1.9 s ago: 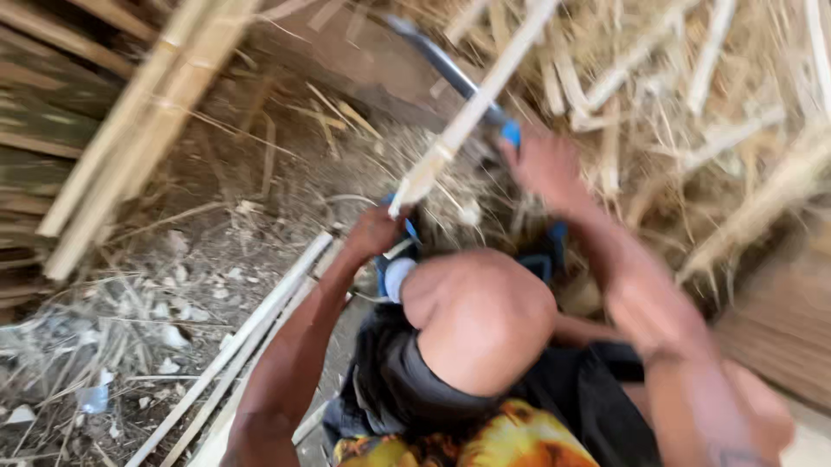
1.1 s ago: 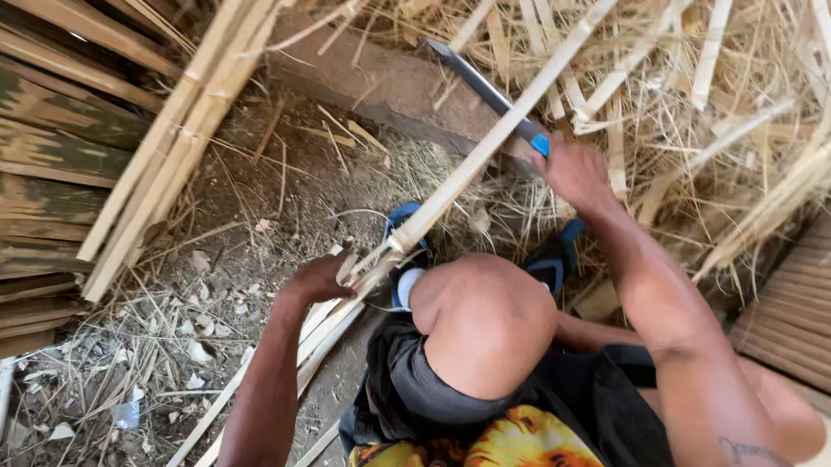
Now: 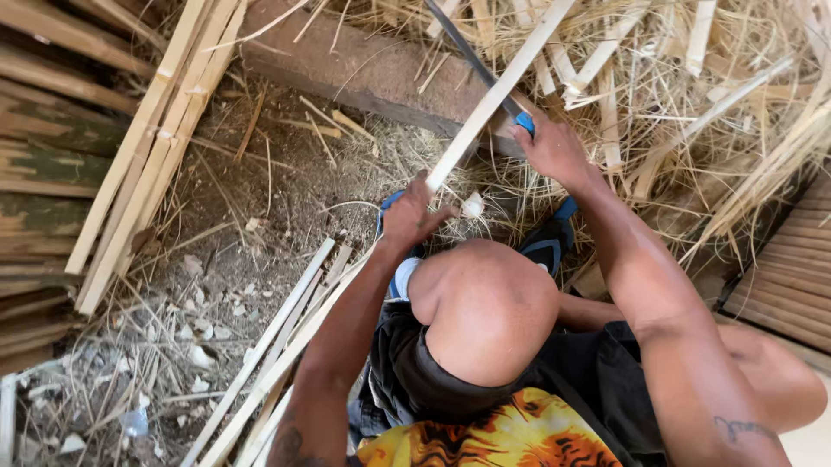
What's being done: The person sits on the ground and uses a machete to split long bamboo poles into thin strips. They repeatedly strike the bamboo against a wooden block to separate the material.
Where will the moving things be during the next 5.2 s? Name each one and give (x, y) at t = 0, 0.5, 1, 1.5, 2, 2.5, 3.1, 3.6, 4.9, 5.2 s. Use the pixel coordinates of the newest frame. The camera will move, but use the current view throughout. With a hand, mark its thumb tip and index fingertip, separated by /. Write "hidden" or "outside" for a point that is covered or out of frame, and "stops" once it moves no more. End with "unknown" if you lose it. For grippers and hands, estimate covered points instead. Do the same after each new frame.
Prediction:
machete with blue handle: (483, 73) (489, 74) (444, 79) (502, 27) (543, 37) (540, 78) (471, 114) (435, 136) (535, 72) (505, 94)
long pale bamboo strip: (403, 223) (388, 238) (369, 245) (358, 254) (355, 273) (368, 265) (368, 265) (368, 265) (280, 244) (332, 241)
short pale bamboo offcut: hidden hidden (260, 356) (272, 338) (274, 354) (434, 97) (400, 108) (247, 141) hidden hidden
left hand: (453, 207)/(422, 172) (401, 226)/(387, 224) (373, 242)/(366, 238) (361, 265)/(348, 250) (355, 273)/(347, 271) (414, 131)/(411, 121) (375, 171)/(368, 169) (312, 155)/(328, 138) (284, 219)/(278, 214) (351, 219)/(343, 205)
right hand: (516, 132)/(524, 105) (530, 129)/(560, 123) (482, 144)/(494, 148) (504, 137)/(521, 124) (542, 99)/(560, 114) (530, 144)/(526, 166) (484, 190)/(480, 184) (461, 196)/(468, 202) (514, 158)/(510, 166) (499, 176)/(496, 186)

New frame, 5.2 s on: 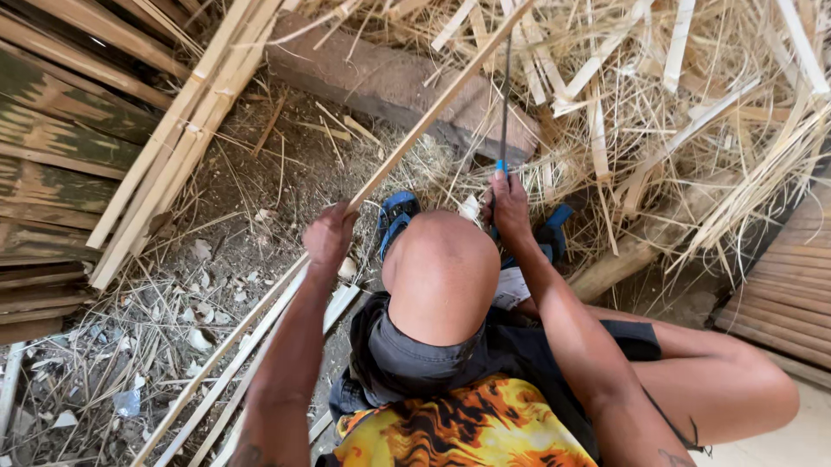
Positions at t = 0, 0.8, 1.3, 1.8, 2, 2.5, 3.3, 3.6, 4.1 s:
machete with blue handle: (505, 101) (419, 143) (486, 93) (606, 46) (490, 92) (476, 110) (417, 183) (430, 167) (605, 58)
long pale bamboo strip: (338, 223) (371, 214) (349, 225) (322, 258) (347, 234) (350, 233) (352, 234) (350, 245) (331, 259)
left hand: (355, 210)/(348, 196) (392, 191)/(387, 196) (373, 209)/(366, 208) (335, 254)/(327, 255) (371, 219)/(367, 218) (374, 211)/(370, 223) (378, 221)/(368, 210) (371, 231)/(363, 226) (344, 248)/(341, 243)
right hand: (496, 176)/(492, 186) (460, 191)/(481, 190) (523, 139)/(541, 143) (602, 88)/(595, 97) (522, 139)/(538, 150) (508, 152)/(531, 161) (472, 210)/(492, 203) (481, 196)/(489, 176) (587, 114)/(589, 129)

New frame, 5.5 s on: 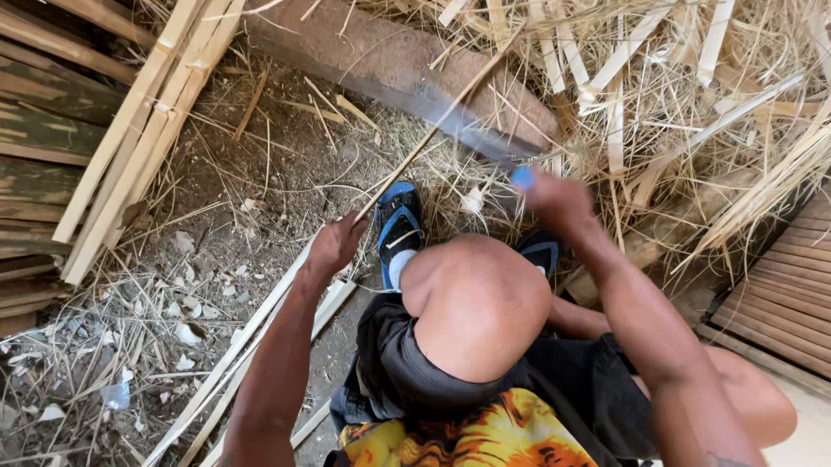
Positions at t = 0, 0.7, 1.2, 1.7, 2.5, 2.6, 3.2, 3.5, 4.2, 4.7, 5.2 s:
machete with blue handle: (467, 134) (698, 96) (459, 131) (443, 60) (437, 65) (443, 71) (485, 108) (480, 93) (524, 120) (374, 203) (474, 69)
long pale bamboo strip: (340, 239) (321, 224) (323, 216) (287, 258) (132, 239) (94, 196) hidden hidden hidden hidden hidden
long green-backed bamboo strip: hidden hidden hidden hidden hidden hidden (227, 81) (277, 103) (366, 208) (364, 219) (344, 249)
left hand: (365, 223)/(362, 217) (337, 227)/(333, 220) (349, 177)/(365, 181) (344, 192)/(339, 175) (330, 126)/(331, 129) (312, 109)/(315, 112) (270, 122)/(270, 105) (297, 123)/(287, 129) (377, 207)/(367, 189) (369, 214)/(366, 213) (356, 232)/(348, 241)
right hand: (518, 178)/(535, 179) (669, 152)/(664, 160) (502, 162)/(509, 153) (488, 142)/(496, 125) (469, 157)/(480, 143) (465, 165)/(477, 152) (474, 186)/(491, 184) (487, 177)/(496, 173) (511, 193)/(524, 193) (443, 221)/(462, 206) (497, 124)/(516, 130)

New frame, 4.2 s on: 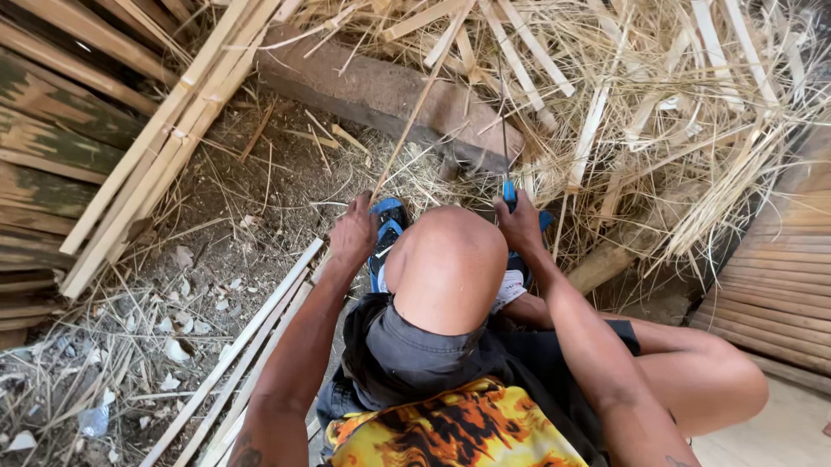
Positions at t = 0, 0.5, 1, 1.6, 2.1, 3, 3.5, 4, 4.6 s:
machete with blue handle: (505, 136) (371, 208) (460, 91) (435, 111) (417, 120) (428, 119) (393, 201) (495, 84) (386, 198)
long green-backed bamboo strip: (364, 214) (361, 227) (342, 253) (353, 245) (341, 248) (336, 248) (333, 248) (331, 251) (335, 243)
left hand: (373, 213)/(365, 197) (366, 222)/(362, 222) (354, 237)/(346, 246) (371, 227)/(369, 238) (360, 229)/(357, 244) (355, 243)/(336, 221) (346, 234)/(336, 230) (340, 245)/(337, 243) (353, 229)/(348, 238)
right hand: (496, 201)/(508, 202) (435, 223)/(452, 210) (481, 137)/(498, 144) (476, 153)/(486, 155) (455, 167)/(477, 162) (465, 160)/(479, 161) (454, 214)/(475, 205) (507, 133)/(523, 140) (457, 196)/(469, 189)

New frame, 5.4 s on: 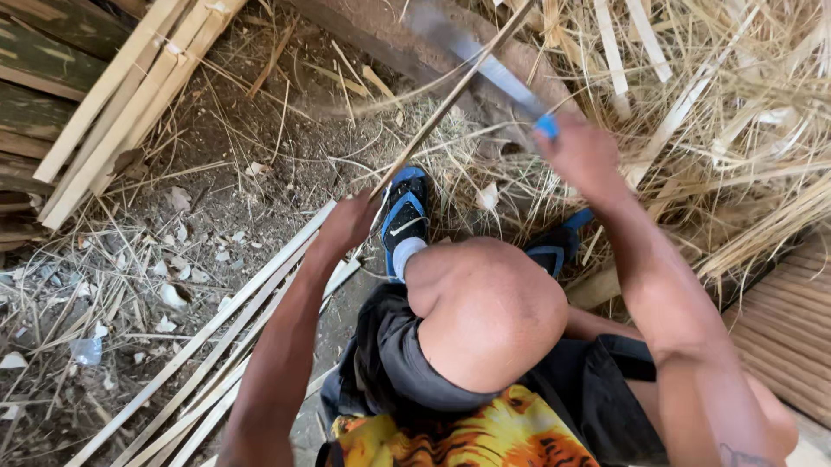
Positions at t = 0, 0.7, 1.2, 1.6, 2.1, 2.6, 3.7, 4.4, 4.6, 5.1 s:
machete with blue handle: (493, 71) (528, 68) (621, 54) (516, 90) (453, 119) (558, 64) (538, 79) (474, 120) (596, 62) (417, 187)
long green-backed bamboo strip: (357, 214) (357, 219) (339, 237) (350, 235) (355, 227) (348, 235) (377, 207) (364, 229) (355, 231) (371, 218)
left hand: (379, 202)/(375, 196) (391, 190)/(384, 160) (356, 239)/(345, 235) (362, 225)/(351, 229) (375, 219)/(365, 211) (364, 227)/(354, 221) (434, 147)/(437, 118) (382, 218)/(374, 214) (372, 221)/(367, 226) (393, 199)/(387, 212)
right hand: (533, 131)/(553, 129) (550, 125)/(570, 132) (601, 119)/(608, 131) (544, 155)/(562, 158) (502, 171)/(519, 170) (562, 130)/(573, 142) (555, 142)/(568, 145) (531, 157)/(551, 162) (605, 118)/(608, 136) (485, 222)/(503, 207)

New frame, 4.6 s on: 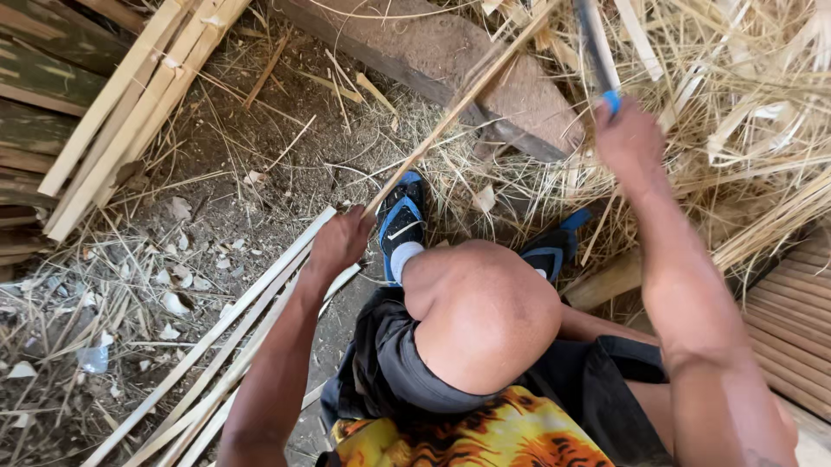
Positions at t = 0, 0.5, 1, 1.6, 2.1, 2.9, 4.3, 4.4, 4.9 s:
machete with blue handle: (592, 45) (414, 181) (569, 54) (430, 144) (431, 152) (569, 68) (631, 51) (606, 56) (469, 142)
long green-backed bamboo strip: (353, 227) (369, 214) (343, 234) (365, 220) (369, 219) (360, 221) (358, 239) (361, 243) (362, 236)
left hand: (370, 217)/(365, 222) (390, 193)/(386, 208) (361, 221)/(352, 221) (391, 193)/(377, 191) (395, 194)/(389, 207) (429, 145)/(426, 143) (379, 224)/(371, 220) (381, 222)/(371, 220) (381, 214)/(367, 228)
right hand: (602, 103)/(606, 122) (484, 213)/(502, 197) (585, 116)/(610, 122) (486, 207)/(505, 196) (489, 200)/(504, 182) (583, 128)/(594, 142) (614, 105)/(625, 116) (608, 115)/(623, 122) (518, 194)/(539, 195)

